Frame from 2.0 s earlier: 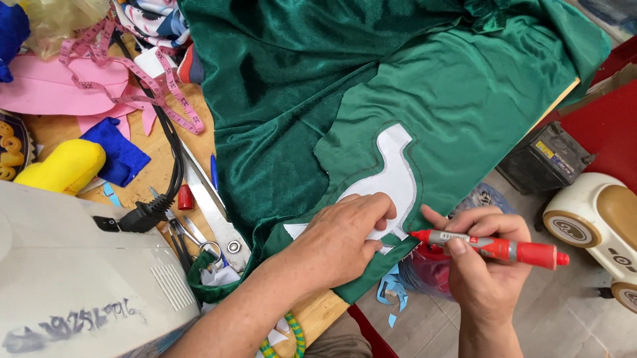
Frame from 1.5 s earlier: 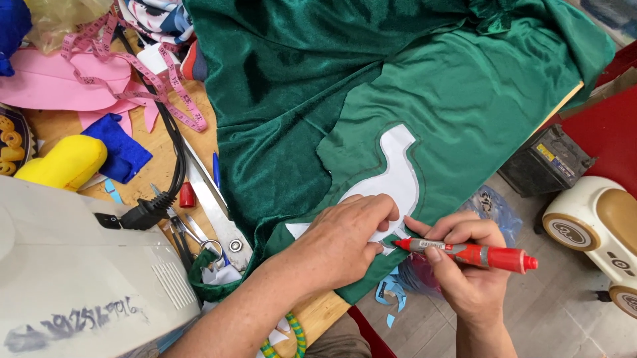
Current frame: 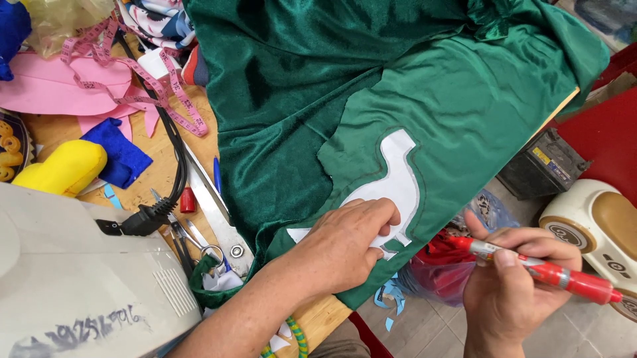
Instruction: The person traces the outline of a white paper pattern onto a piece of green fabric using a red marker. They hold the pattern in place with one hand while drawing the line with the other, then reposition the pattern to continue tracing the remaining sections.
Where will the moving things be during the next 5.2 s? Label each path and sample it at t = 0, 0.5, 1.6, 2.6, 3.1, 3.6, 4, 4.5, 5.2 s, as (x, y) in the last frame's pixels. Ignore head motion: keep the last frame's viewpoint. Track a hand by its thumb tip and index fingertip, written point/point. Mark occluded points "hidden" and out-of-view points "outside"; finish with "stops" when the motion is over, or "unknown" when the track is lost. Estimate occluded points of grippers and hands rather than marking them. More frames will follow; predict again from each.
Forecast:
red marker: (532, 267) (463, 265) (476, 281) (466, 278) (471, 276) (482, 281) (468, 277) (471, 279) (488, 285)
left hand: (374, 255)/(389, 232) (372, 255)/(388, 231) (373, 254)/(390, 230) (374, 254)/(390, 230) (373, 254)/(389, 232) (374, 255)/(390, 231) (373, 254)/(390, 233) (381, 254)/(405, 236) (383, 261)/(406, 242)
right hand: (501, 254)/(530, 253) (431, 257)/(451, 256) (444, 265)/(466, 267) (435, 261)/(457, 267) (439, 258)/(461, 261) (450, 264)/(469, 265) (434, 260)/(453, 263) (437, 263)/(457, 266) (456, 267)/(475, 270)

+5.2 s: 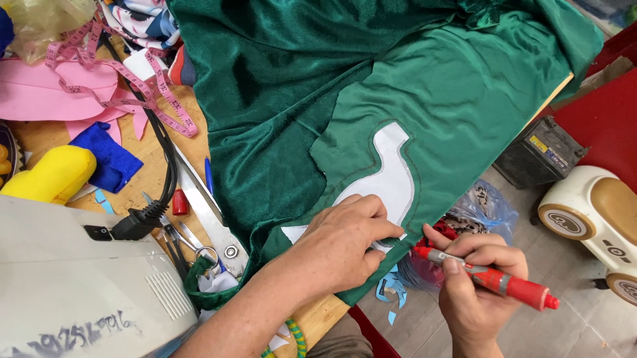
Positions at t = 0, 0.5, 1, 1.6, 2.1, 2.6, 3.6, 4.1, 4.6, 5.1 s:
red marker: (484, 276) (487, 273) (491, 270) (459, 259) (477, 262) (471, 257) (497, 251) (485, 257) (498, 255) (505, 254)
left hand: (379, 256)/(401, 235) (380, 259)/(399, 233) (380, 260)/(399, 234) (380, 258)/(395, 218) (376, 248)/(394, 218) (377, 249)/(393, 221) (382, 249)/(398, 233) stops
right hand: (451, 259)/(471, 261) (455, 255)/(472, 257) (463, 252)/(482, 257) (426, 251)/(446, 249) (443, 253)/(462, 250) (438, 248)/(453, 247) (470, 241)/(490, 239) (455, 253)/(475, 246) (475, 245)/(493, 241) (479, 245)/(497, 241)

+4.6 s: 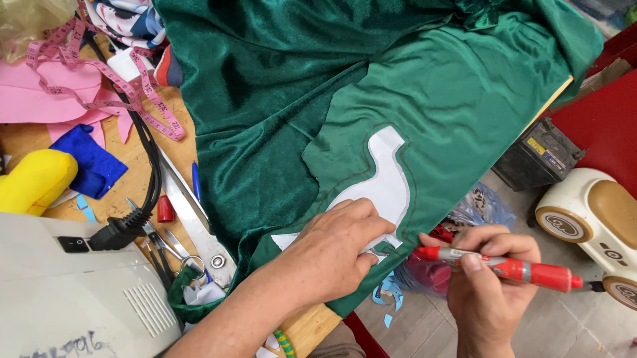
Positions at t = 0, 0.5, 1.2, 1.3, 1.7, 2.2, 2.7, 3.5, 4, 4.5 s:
red marker: (496, 266) (503, 265) (466, 266) (465, 265) (469, 270) (469, 269) (469, 275) (463, 266) (459, 265) (454, 259)
left hand: (373, 259)/(390, 235) (374, 256)/(390, 240) (378, 260)/(394, 237) (378, 260)/(395, 235) (377, 259)/(395, 234) (377, 259)/(395, 235) (377, 259)/(394, 237) (377, 260)/(394, 234) (371, 260)/(385, 228) (368, 261)/(384, 217)
right hand: (471, 256)/(490, 251) (476, 255)/(494, 251) (431, 257)/(448, 253) (429, 255)/(448, 254) (432, 259)/(450, 255) (433, 257)/(450, 255) (429, 263)/(450, 259) (425, 257)/(444, 257) (421, 257)/(441, 255) (421, 250)/(439, 249)

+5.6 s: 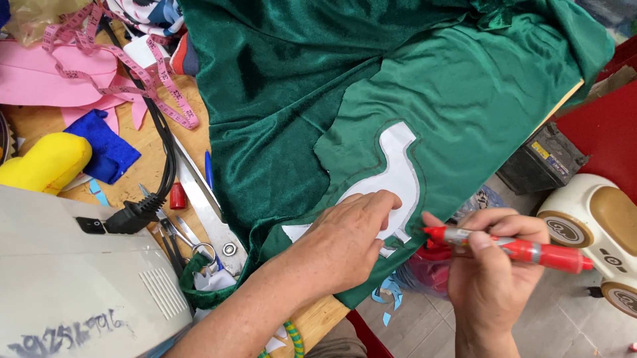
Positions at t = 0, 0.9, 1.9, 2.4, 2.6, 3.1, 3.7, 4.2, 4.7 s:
red marker: (507, 248) (499, 257) (479, 260) (467, 256) (465, 257) (466, 256) (472, 254) (475, 255) (473, 261)
right hand: (476, 237)/(500, 233) (465, 245)/(488, 244) (445, 247)/(464, 245) (434, 246)/(453, 243) (432, 246)/(449, 245) (433, 245)/(450, 244) (436, 245)/(452, 244) (439, 245)/(455, 245) (436, 251)/(454, 252)

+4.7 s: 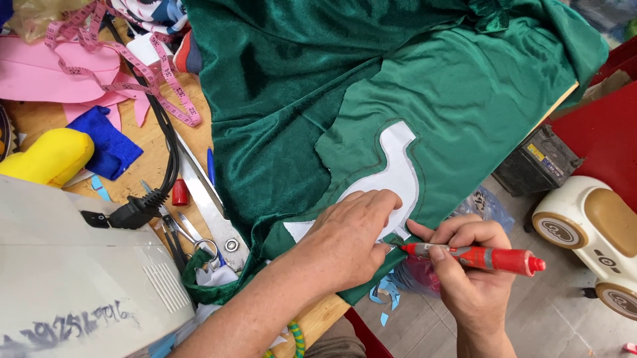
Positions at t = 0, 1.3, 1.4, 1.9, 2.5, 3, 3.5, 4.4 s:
red marker: (472, 257) (478, 269) (479, 272) (492, 279) (480, 278) (480, 279) (505, 302) (489, 288)
left hand: (379, 245)/(394, 214) (393, 274)/(395, 219) (393, 274)/(393, 221) (394, 275)/(395, 218) (360, 235)/(391, 223) (376, 258)/(391, 221) (377, 273)/(393, 222) (375, 274)/(391, 225)
right hand: (435, 247)/(453, 248) (444, 258)/(464, 257) (443, 259)/(462, 260) (459, 267)/(479, 266) (446, 266)/(465, 264) (447, 268)/(466, 266) (468, 283)/(493, 285) (453, 271)/(479, 272)

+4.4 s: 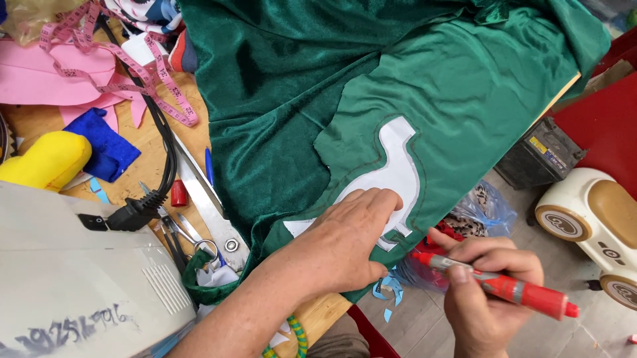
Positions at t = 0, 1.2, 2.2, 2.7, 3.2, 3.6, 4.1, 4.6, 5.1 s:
red marker: (493, 283) (444, 275) (453, 289) (461, 196) (430, 177) (428, 180) (492, 247) (429, 305) (419, 308)
left hand: (377, 271)/(392, 221) (372, 273)/(395, 217) (349, 238)/(391, 215) (356, 244)/(389, 236) (356, 234)/(379, 227) (358, 235)/(362, 233) (357, 238)/(367, 230) (360, 245)/(358, 239) (359, 244)/(362, 236)
right hand: (456, 267)/(482, 268) (409, 266)/(431, 263) (423, 267)/(452, 275) (439, 195)/(435, 183) (400, 197)/(401, 163) (401, 198)/(400, 166) (469, 249)/(470, 214) (400, 294)/(425, 294) (389, 294)/(418, 295)

